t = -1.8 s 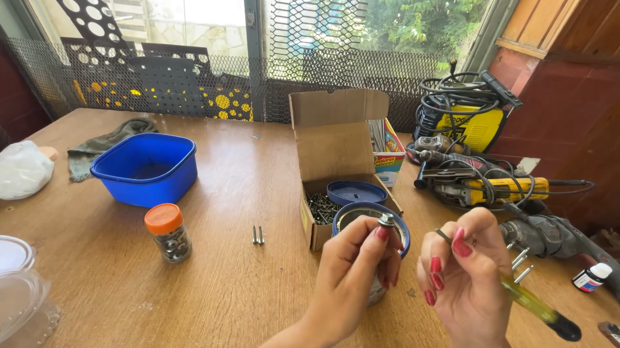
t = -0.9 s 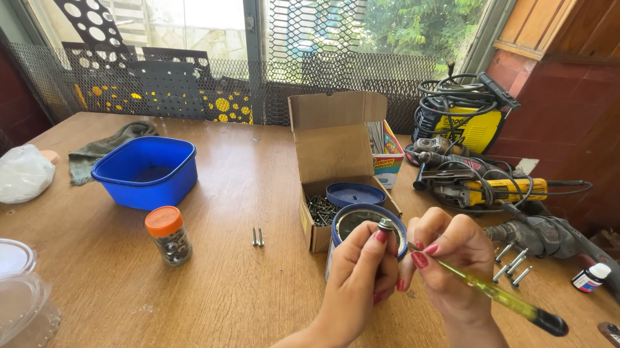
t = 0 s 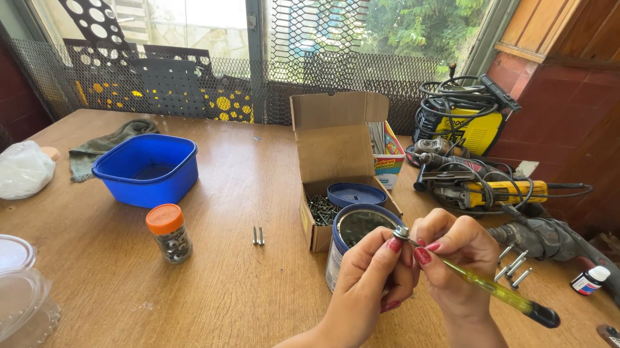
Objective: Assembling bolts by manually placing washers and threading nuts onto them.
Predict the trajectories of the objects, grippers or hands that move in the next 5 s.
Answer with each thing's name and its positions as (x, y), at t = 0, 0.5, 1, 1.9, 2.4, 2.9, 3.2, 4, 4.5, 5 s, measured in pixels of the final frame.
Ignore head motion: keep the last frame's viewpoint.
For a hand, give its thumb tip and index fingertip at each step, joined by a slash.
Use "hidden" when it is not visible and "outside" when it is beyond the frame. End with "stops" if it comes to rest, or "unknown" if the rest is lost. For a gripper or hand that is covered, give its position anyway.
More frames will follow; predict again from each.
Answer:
yellow-handled screwdriver: (489, 285) (486, 280) (488, 279) (489, 279) (568, 262) outside (453, 219) (465, 197) (405, 252) (463, 238)
silver bolt with washer: (400, 235) (401, 233) (399, 232) (401, 232) (388, 219) hidden hidden hidden hidden hidden
silver bolt with washer: (460, 237) (460, 237) (460, 237) (460, 237) (460, 237) (460, 237) (456, 240) (433, 178) (368, 200) (395, 218)
left hand: (396, 240)/(402, 266) (395, 240)/(404, 262) (394, 238)/(403, 262) (395, 238)/(404, 263) (387, 226)/(383, 233) (354, 248)/(360, 255) (375, 248)/(368, 242) (389, 236)/(393, 217) (372, 206)/(383, 201) (397, 227)/(406, 232)
right hand: (420, 253)/(438, 253) (422, 251)/(439, 252) (424, 251)/(441, 252) (421, 249)/(438, 250) (511, 224)/(530, 219) (570, 175)/(549, 167) (453, 216)/(457, 216) (453, 179)/(462, 171) (390, 226)/(390, 218) (429, 217)/(401, 201)

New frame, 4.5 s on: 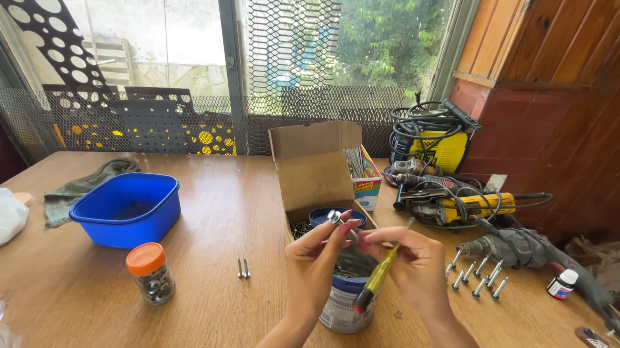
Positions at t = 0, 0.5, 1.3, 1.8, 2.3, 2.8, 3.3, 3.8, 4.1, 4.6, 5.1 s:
yellow-handled screwdriver: (382, 270) (430, 252) (421, 257) (434, 253) (420, 257) (432, 238) (423, 246) (433, 245) (433, 246) (438, 249) (443, 248)
silver bolt with washer: (341, 223) (365, 238) (374, 241) (372, 256) (360, 263) (382, 240) (375, 241) (363, 239) (368, 239) (375, 241) (376, 244)
left hand: (347, 229)/(356, 223) (369, 246)/(379, 251) (372, 249)/(379, 258) (371, 247)/(385, 266) (359, 247)/(355, 245) (374, 257)/(385, 247) (371, 268)/(386, 258) (356, 254)/(357, 243) (360, 260)/(362, 250) (370, 269)/(375, 262) (365, 267)/(367, 259)
right hand: (365, 246)/(365, 238) (397, 234)/(374, 222) (381, 244)/(360, 238) (389, 238)/(369, 235) (382, 236)/(354, 233) (393, 224)/(388, 221) (382, 231)/(371, 234) (385, 226)/(367, 225) (385, 226)/(370, 228) (391, 227)/(375, 229) (394, 226)/(379, 231)

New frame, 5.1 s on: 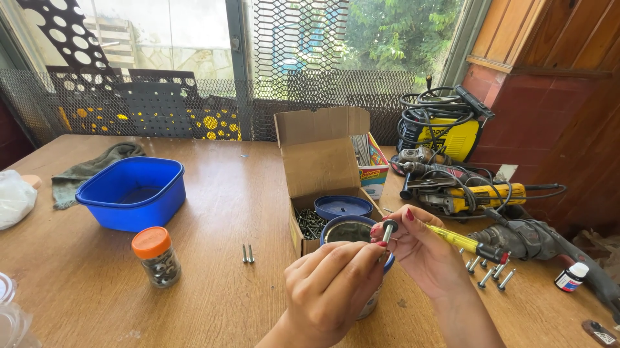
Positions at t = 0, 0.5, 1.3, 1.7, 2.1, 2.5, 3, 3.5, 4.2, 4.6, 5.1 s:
yellow-handled screwdriver: (455, 239) (455, 240) (496, 216) (443, 224) (437, 238) (435, 241) (431, 222) (405, 236) (431, 200) (413, 223) (414, 238)
silver bolt with washer: (387, 233) (381, 238) (364, 222) hidden hidden hidden hidden hidden hidden hidden hidden
silver bolt with washer: (444, 252) (444, 252) (444, 252) (444, 252) (444, 252) (444, 252) (428, 241) (432, 220) (438, 188) (391, 223) (375, 242)
left hand: (376, 257)/(378, 248) (379, 250)/(369, 246) (364, 223)/(358, 226) (350, 238)/(344, 241) (346, 246)/(339, 257) (348, 247)/(340, 252) (359, 252)/(349, 248) (362, 252)/(352, 248) (359, 245)/(355, 248) (377, 239)/(370, 227) (381, 239)/(382, 238)
right hand: (404, 215)/(389, 220) (402, 215)/(388, 224) (454, 186)/(443, 185) (458, 225)/(450, 224) (444, 242)/(444, 235) (441, 244)/(441, 238) (447, 221)/(441, 219) (414, 238)/(415, 238) (438, 202)/(440, 189) (394, 208)/(393, 202) (384, 220)/(376, 212)

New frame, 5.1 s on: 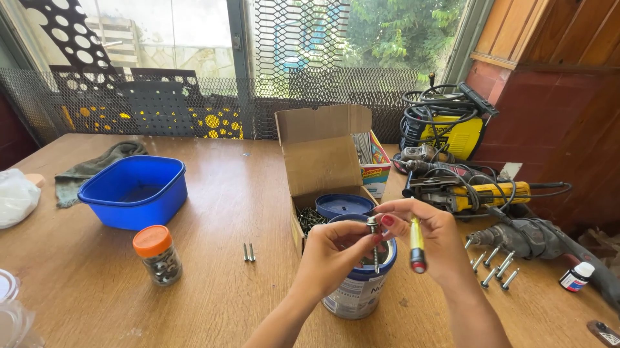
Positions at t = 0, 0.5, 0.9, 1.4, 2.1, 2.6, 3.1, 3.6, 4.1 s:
yellow-handled screwdriver: (416, 238) (410, 245) (397, 246) (430, 246) (435, 238) (436, 240) (448, 240) (436, 250) (443, 252)
left hand: (382, 239)/(383, 237) (376, 233)/(382, 236) (370, 232)/(375, 226) (371, 234)/(383, 232) (379, 237)/(395, 245) (380, 239)/(391, 239) (379, 238)/(377, 228) (387, 244)/(383, 234) (389, 248)/(383, 239)
right hand: (384, 219)/(376, 212) (378, 223)/(372, 213) (375, 217)/(368, 212) (388, 226)/(378, 214) (392, 219)/(384, 217) (391, 223)/(385, 216) (407, 216)/(395, 210) (388, 235)/(382, 227) (392, 237)/(389, 230)

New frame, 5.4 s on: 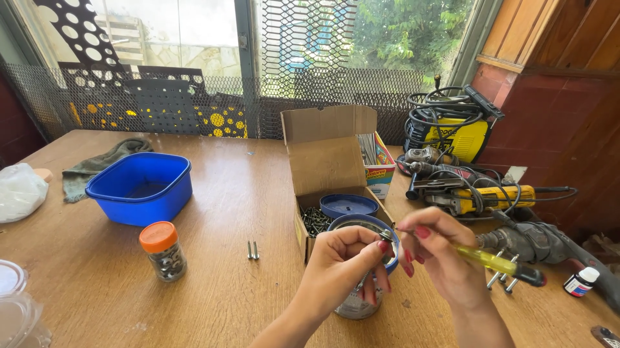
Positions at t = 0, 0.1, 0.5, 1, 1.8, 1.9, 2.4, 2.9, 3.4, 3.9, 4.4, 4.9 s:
yellow-handled screwdriver: (480, 257) (479, 260) (470, 267) (461, 290) (466, 296) (466, 296) (463, 295) (453, 284) (452, 284) (450, 282) (447, 278) (447, 278)
silver bolt with washer: (384, 241) (384, 238) (379, 237) (383, 241) (383, 242) (383, 242) (381, 240) (377, 236) (375, 235) (374, 233) (373, 232) (370, 242)
left hand: (387, 244)/(388, 258) (385, 244)/(389, 258) (375, 237)/(381, 259) (381, 242)/(380, 262) (384, 246)/(377, 264) (383, 245)/(375, 265) (382, 243)/(377, 262) (377, 237)/(368, 259) (375, 237)/(366, 257) (377, 240)/(365, 257) stops
right hand: (420, 230)/(401, 229) (421, 231)/(416, 223) (410, 253)/(419, 245) (397, 259)/(408, 258) (398, 258)/(415, 263) (397, 258)/(414, 264) (395, 256)/(412, 260) (391, 250)/(403, 251) stops

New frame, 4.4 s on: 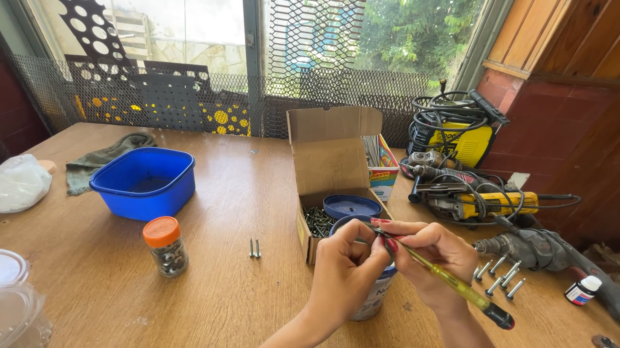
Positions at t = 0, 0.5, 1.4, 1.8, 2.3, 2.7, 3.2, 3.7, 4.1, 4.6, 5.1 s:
yellow-handled screwdriver: (453, 282) (453, 282) (457, 286) (457, 286) (462, 291) (465, 288) (463, 286) (460, 287) stops
silver bolt with washer: (379, 234) (375, 244) (375, 247) (376, 247) (381, 247) (392, 237) (384, 231) stops
left hand: (385, 242)/(369, 261) (384, 246)/(371, 257) (386, 244)/(373, 248) (387, 245)/(372, 252) (389, 247)/(371, 260) (392, 240)/(394, 258) (389, 241)/(384, 254) stops
right hand: (393, 249)/(404, 250) (394, 249)/(406, 252) (397, 252)/(407, 254) (395, 254)/(406, 255) (396, 251)/(409, 257) (401, 249)/(415, 257) (400, 253)/(407, 252) stops

